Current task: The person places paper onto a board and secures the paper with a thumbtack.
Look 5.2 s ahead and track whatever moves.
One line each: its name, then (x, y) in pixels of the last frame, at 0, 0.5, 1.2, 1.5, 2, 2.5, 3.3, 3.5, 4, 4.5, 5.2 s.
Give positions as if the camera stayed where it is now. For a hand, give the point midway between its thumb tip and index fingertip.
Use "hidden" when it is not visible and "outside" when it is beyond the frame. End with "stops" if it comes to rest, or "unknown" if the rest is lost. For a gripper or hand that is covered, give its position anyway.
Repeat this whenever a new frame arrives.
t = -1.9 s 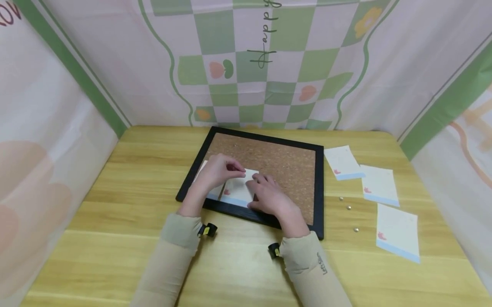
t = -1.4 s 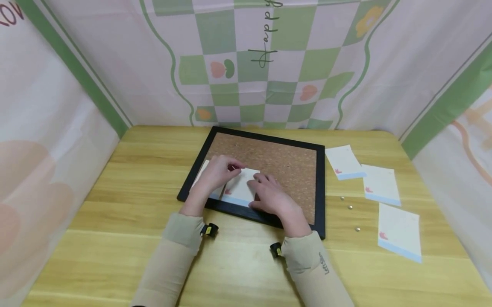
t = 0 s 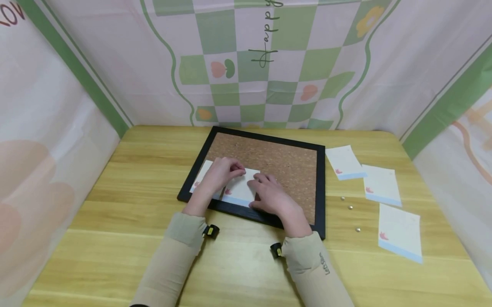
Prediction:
left hand: (255, 172) (257, 169) (257, 172) (258, 172) (257, 172) (256, 172) (256, 172) (255, 172) (255, 173) (255, 176) (253, 185)

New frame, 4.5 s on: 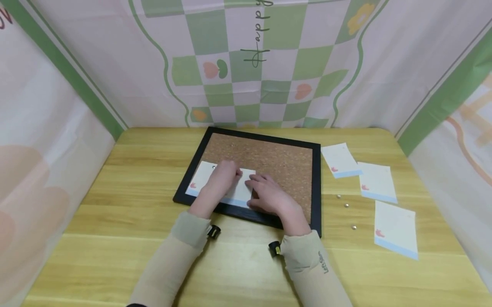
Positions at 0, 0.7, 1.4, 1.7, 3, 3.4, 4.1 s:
left hand: (251, 176) (248, 185) (244, 187) (248, 190) stops
right hand: (257, 192) (258, 193) (264, 188) (288, 183) (413, 208) (411, 212) (415, 202)

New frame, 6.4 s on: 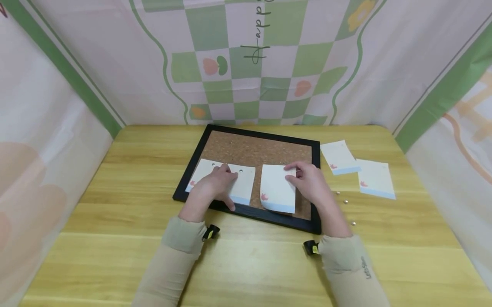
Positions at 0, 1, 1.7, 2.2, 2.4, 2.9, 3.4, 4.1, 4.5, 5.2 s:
left hand: (247, 192) (247, 192) (247, 191) (266, 189) (269, 190) stops
right hand: (297, 172) (289, 178) (287, 183) (286, 184) (285, 184) (286, 187) (302, 181) (354, 195) (362, 216) (363, 223)

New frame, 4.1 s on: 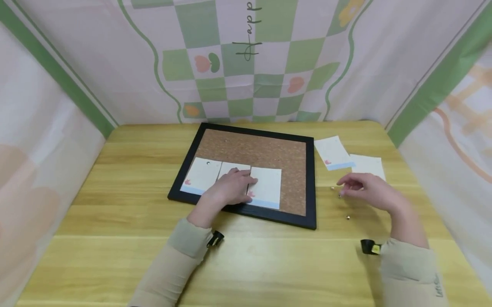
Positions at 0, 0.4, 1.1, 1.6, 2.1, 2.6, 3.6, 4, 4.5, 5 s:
silver thumbtack: (348, 217) (348, 217) (346, 218) (345, 217) (330, 201) (301, 189) (283, 178) (283, 181) (280, 186) (278, 182)
right hand: (348, 190) (356, 211) (357, 218) (355, 218) (342, 202) (312, 191) (293, 179) (293, 182) (291, 188) (289, 181)

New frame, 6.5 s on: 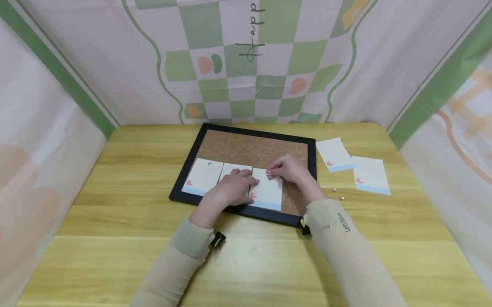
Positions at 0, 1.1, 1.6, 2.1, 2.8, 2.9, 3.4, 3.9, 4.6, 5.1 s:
right hand: (279, 173) (278, 173) (279, 174) (278, 175) (279, 176) (280, 176) (280, 173) (309, 159) (367, 159) (384, 168)

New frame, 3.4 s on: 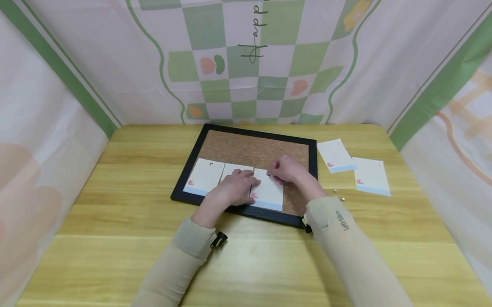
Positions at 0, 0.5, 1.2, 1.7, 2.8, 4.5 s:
white note paper with blue strip: (371, 177) (371, 177) (371, 177) (372, 176) (373, 176) (355, 150)
right hand: (282, 174) (310, 160) (368, 160) (384, 169) (384, 175) (379, 142)

